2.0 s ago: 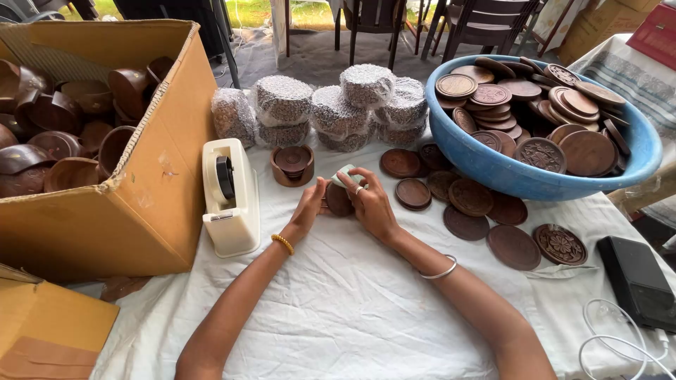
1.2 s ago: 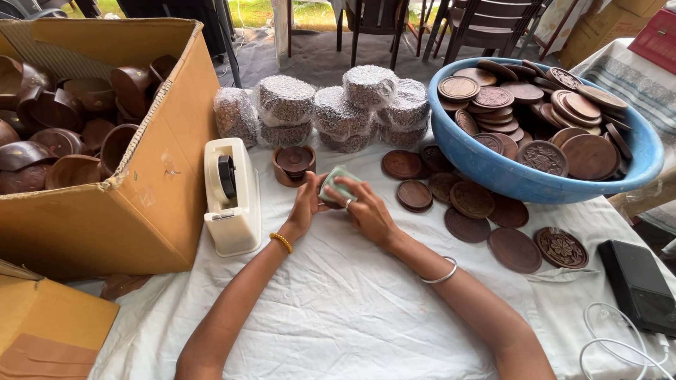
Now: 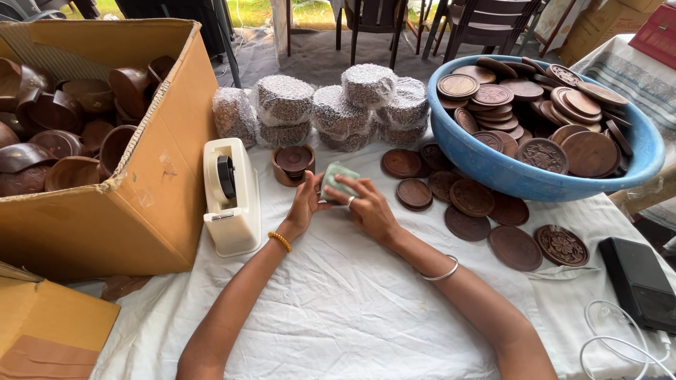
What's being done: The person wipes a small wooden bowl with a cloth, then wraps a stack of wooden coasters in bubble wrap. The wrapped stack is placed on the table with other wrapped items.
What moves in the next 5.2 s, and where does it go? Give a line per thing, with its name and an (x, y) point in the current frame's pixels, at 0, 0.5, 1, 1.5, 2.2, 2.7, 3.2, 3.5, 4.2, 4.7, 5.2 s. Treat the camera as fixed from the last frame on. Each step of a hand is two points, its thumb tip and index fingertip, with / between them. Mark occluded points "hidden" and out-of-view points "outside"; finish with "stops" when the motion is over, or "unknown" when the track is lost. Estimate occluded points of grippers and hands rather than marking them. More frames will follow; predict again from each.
left hand: (304, 174)/(333, 172) (321, 178)/(337, 179) (319, 177)/(338, 182) (339, 200)/(341, 180) (337, 199)/(335, 190) (340, 194)/(338, 185) (338, 195)/(336, 185) (330, 200)/(330, 193) (339, 197)/(339, 189) (336, 199)/(337, 190) (333, 202)/(333, 198)
right hand: (347, 200)/(325, 191) (349, 200)/(328, 189) (349, 204)/(324, 183) (356, 187)/(349, 162) (355, 191)/(344, 176) (357, 191)/(354, 179) (355, 195)/(348, 162) (349, 198)/(328, 179) (353, 195)/(344, 170) (353, 200)/(339, 170) (347, 199)/(331, 179)

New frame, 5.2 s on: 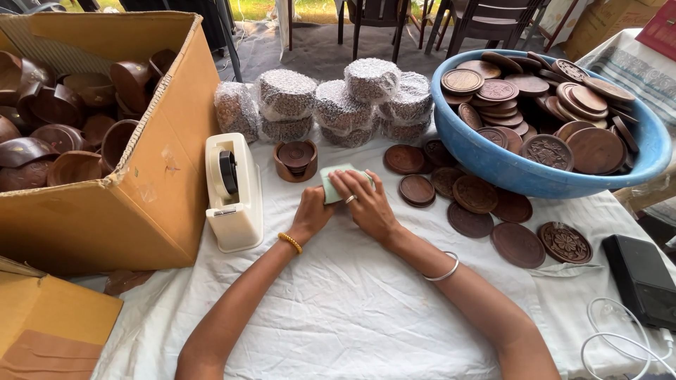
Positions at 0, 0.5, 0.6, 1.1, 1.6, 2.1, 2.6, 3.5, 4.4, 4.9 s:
small round dark wooden coaster: (334, 194) (336, 194) (336, 194) (339, 194) (337, 185) (334, 176) (335, 179) (336, 183) (340, 195) (337, 194)
pale green cloth: (337, 182) (337, 172) (340, 171) (340, 174) (338, 181) (337, 187) (334, 186) (370, 168) (345, 178) (341, 178)
left hand: (335, 198)/(335, 194) (338, 196)/(335, 184) (340, 194)/(336, 181) (342, 196)/(338, 192) (321, 173)/(340, 176) (319, 171)/(334, 172) (326, 175)/(336, 171) (338, 184)/(335, 173) (345, 204)/(333, 166) (349, 210)/(340, 177)
right hand: (349, 195)/(333, 175) (350, 194)/(328, 174) (350, 196)/(333, 170) (353, 191)/(338, 168) (347, 203)/(329, 181) (348, 207)/(322, 195) (345, 203)/(321, 191) (376, 166)/(375, 154) (351, 191)/(342, 175) (346, 195)/(339, 182)

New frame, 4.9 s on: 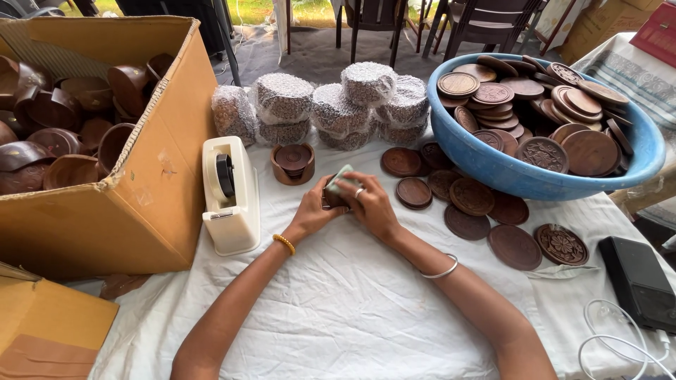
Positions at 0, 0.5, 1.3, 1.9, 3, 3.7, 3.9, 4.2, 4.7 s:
small round dark wooden coaster: (336, 195) (343, 188) (342, 188) (337, 193) (335, 179) (342, 199) (345, 200) (346, 194) (339, 194)
pale green cloth: (339, 179) (333, 193) (335, 191) (348, 181) (347, 184) (345, 183) (343, 180) (354, 176) (341, 185)
left hand: (347, 211)/(338, 178) (346, 214)/(337, 166) (346, 213)/(337, 178) (347, 212)/(340, 181) (315, 175)/(334, 182) (332, 186)/(339, 199) (326, 184)/(344, 192) (346, 209)/(343, 175) (341, 205)/(342, 178)
right hand: (345, 196)/(338, 183) (338, 211)/(327, 202) (341, 209)/(329, 197) (348, 192)/(342, 177) (349, 193)/(345, 184) (342, 195)/(340, 184) (348, 192)/(339, 185) (356, 183)/(353, 171) (347, 196)/(340, 189)

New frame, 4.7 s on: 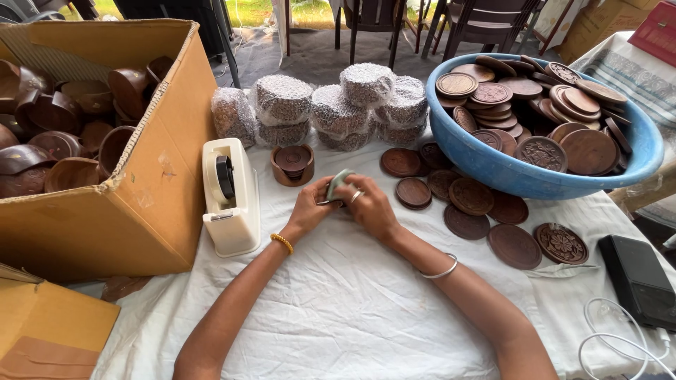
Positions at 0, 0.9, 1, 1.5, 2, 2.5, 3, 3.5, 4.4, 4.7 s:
pale green cloth: (339, 185) (345, 185) (336, 190) (339, 186) (348, 188) (350, 192) (352, 192) (352, 192) (347, 190) (344, 188)
right hand: (346, 196)/(338, 189) (346, 192)/(344, 184) (342, 204)/(332, 197) (349, 197)/(338, 188) (349, 192)/(350, 180) (350, 191)/(352, 181) (352, 193)/(352, 182) (354, 193)/(353, 182) (346, 193)/(347, 184) (345, 196)/(344, 188)

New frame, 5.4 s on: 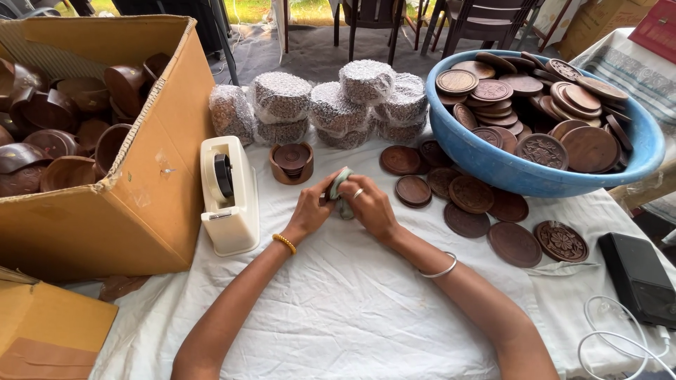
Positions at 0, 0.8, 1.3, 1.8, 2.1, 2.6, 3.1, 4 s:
small round dark wooden coaster: (334, 190) (343, 189) (333, 190) (336, 185) (343, 191) (344, 189) (337, 197) (340, 203)
left hand: (333, 200)/(343, 167) (336, 204)/(341, 177) (337, 200)/(338, 174) (338, 197)/(337, 171) (335, 206)/(342, 183) (338, 205)/(343, 180) (338, 203)/(337, 183) (337, 201)/(335, 195)
right hand: (343, 194)/(342, 188) (340, 205)/(332, 197) (345, 195)/(342, 186) (351, 188)/(356, 178) (341, 202)/(334, 195) (340, 202)/(336, 194) (348, 193)/(332, 177) (350, 195)/(335, 175)

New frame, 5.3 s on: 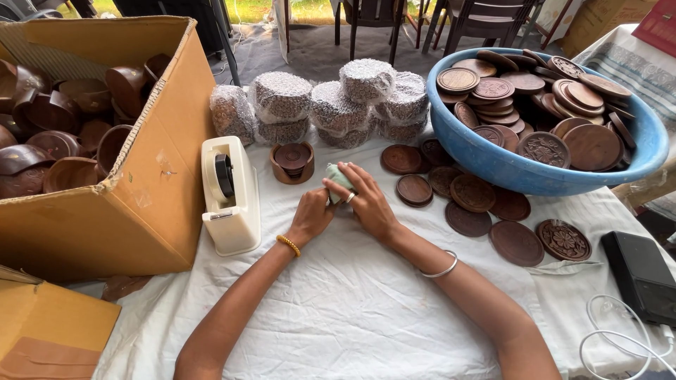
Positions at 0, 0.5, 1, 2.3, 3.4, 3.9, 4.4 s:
pale green cloth: (338, 182) (341, 182) (340, 181) (334, 185) (349, 177) stops
left hand: (333, 202)/(330, 199) (337, 201)/(336, 190) (337, 198)/(335, 187) (319, 175)/(327, 168) (331, 196)/(334, 172) (343, 210)/(344, 176) (342, 208)/(343, 189)
right hand: (350, 191)/(326, 180) (351, 191)/(333, 178) (357, 187)/(341, 168) (337, 206)/(322, 185) (355, 186)/(352, 173) (355, 184)/(354, 170) (355, 184)/(348, 161)

